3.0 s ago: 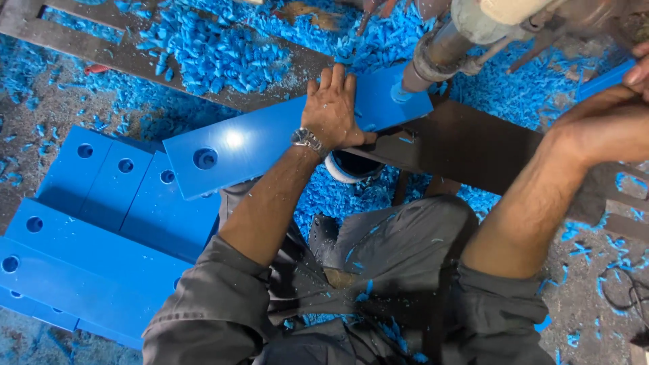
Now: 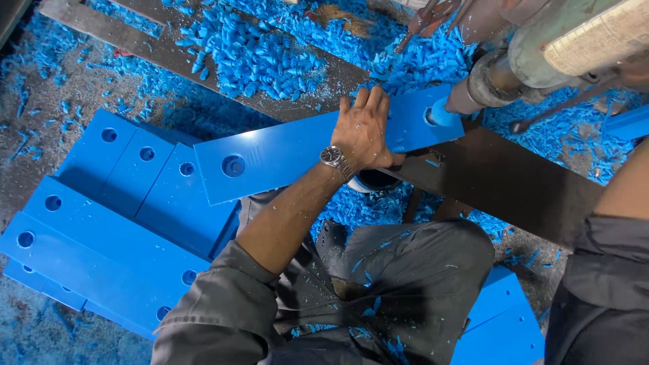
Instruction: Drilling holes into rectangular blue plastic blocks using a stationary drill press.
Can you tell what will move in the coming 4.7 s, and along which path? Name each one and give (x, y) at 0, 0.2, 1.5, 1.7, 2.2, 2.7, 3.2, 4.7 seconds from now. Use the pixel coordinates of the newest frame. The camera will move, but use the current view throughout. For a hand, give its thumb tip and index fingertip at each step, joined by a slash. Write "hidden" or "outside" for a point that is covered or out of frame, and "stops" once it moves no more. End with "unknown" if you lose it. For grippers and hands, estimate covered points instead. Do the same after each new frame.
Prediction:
blue plastic block with two holes: (327, 144) (329, 145) (374, 296) (376, 296) (369, 299) (376, 299) (381, 305) (225, 303)
left hand: (398, 162)/(381, 97) (399, 163)/(381, 99) (428, 335)/(442, 260) (438, 295)/(437, 240) (439, 292)/(415, 262) (433, 293)/(415, 263) (432, 302)/(426, 264) (262, 323)/(311, 263)

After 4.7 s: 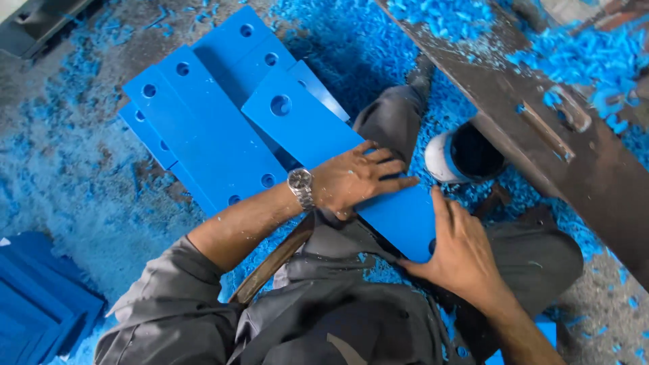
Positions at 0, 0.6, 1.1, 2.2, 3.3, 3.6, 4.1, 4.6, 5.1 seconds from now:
blue plastic block with two holes: (350, 167) (246, 85) (245, 92) (312, 116) stops
blue plastic block with two holes: (565, 350) (565, 350) (565, 350) (565, 350) outside outside outside (452, 225) (448, 155)
left hand: (344, 216)/(418, 177) (217, 152)/(180, 145) (223, 160)/(189, 152) (508, 363)/(512, 344) (505, 354)/(515, 338) outside/(530, 358) outside (409, 252)/(487, 221) (432, 187)/(494, 139)
right hand: (401, 259)/(436, 187) (284, 136)/(308, 90) (278, 155)/(302, 112) (456, 352)/(460, 355) (436, 325)/(458, 358) outside outside (494, 309)/(530, 285) outside

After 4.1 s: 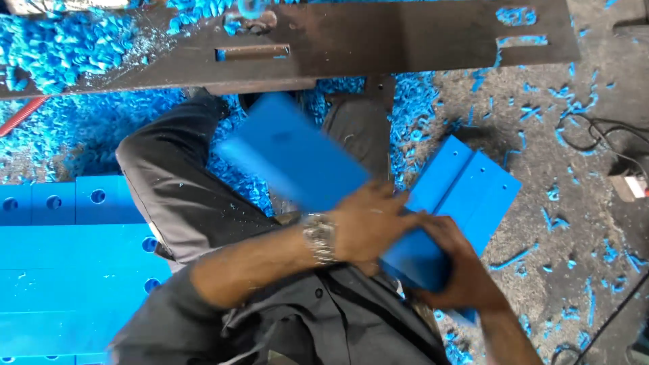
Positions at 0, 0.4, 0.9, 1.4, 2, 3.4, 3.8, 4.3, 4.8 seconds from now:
blue plastic block with two holes: (340, 198) (161, 208) (143, 148) (145, 150) (159, 106) (127, 142) (125, 123) (170, 126) (189, 122)
left hand: (366, 277)/(423, 213) (211, 238)/(217, 157) (185, 170)/(151, 94) (196, 159)/(172, 99) (214, 108)/(177, 45) (200, 103)/(140, 41) (181, 71)/(97, 20) (220, 83)/(158, 22) (244, 97)/(201, 30)
right hand: (419, 292)/(417, 220) (319, 197)/(304, 159) outside unknown

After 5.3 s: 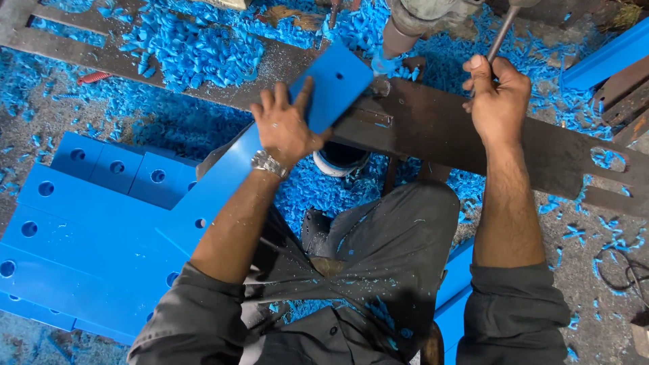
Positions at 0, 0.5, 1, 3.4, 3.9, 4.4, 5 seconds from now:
blue plastic block with two holes: (270, 150) (289, 161) (278, 127) (294, 148) (293, 145) (287, 138) (282, 145)
drill press feed handle: (506, 24) (508, 25) (510, 25) hidden hidden outside outside
left hand: (325, 136)/(305, 78) (346, 171)/(349, 109) (338, 120)/(319, 61) (357, 143)/(325, 95) (357, 144)/(324, 93) (352, 139)/(319, 89) (350, 142)/(316, 92)

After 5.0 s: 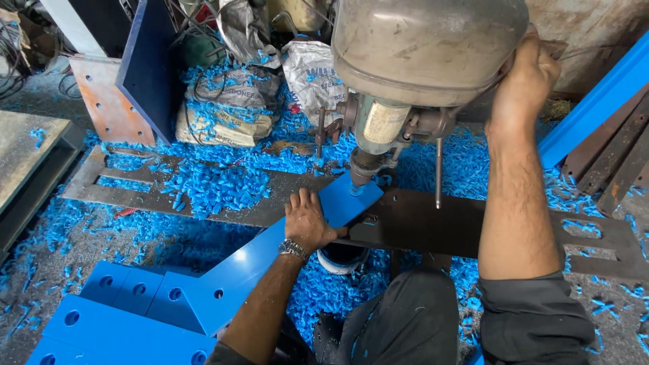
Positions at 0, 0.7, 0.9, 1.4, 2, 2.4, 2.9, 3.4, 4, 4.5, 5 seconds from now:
right hand: (533, 27)/(503, 39) (537, 36)/(515, 66) (539, 38)/(519, 71) (542, 50)/(511, 86) (542, 68)/(510, 106) (543, 73)/(506, 109) (541, 78)/(504, 111) (544, 88)/(501, 122) (540, 101)/(499, 130) (536, 110)/(495, 135) (534, 120)/(493, 141)

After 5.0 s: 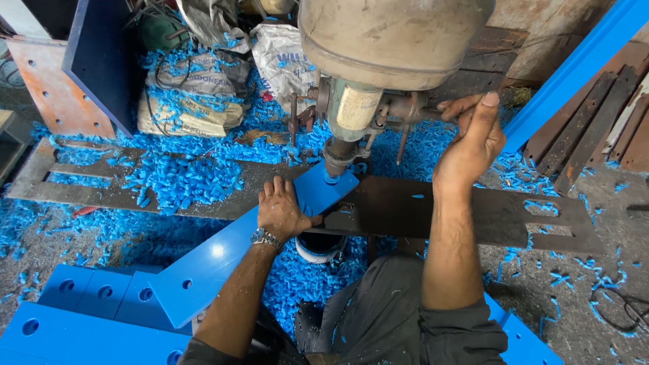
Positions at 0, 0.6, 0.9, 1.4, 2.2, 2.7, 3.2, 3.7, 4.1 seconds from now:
right hand: (497, 100)/(461, 123) (497, 103)/(460, 126) (498, 105)/(460, 125) (493, 110)/(455, 121) (500, 119)/(463, 129) (497, 131)/(463, 143) (492, 128)/(460, 151) (493, 136)/(461, 152) (492, 136)/(457, 156)

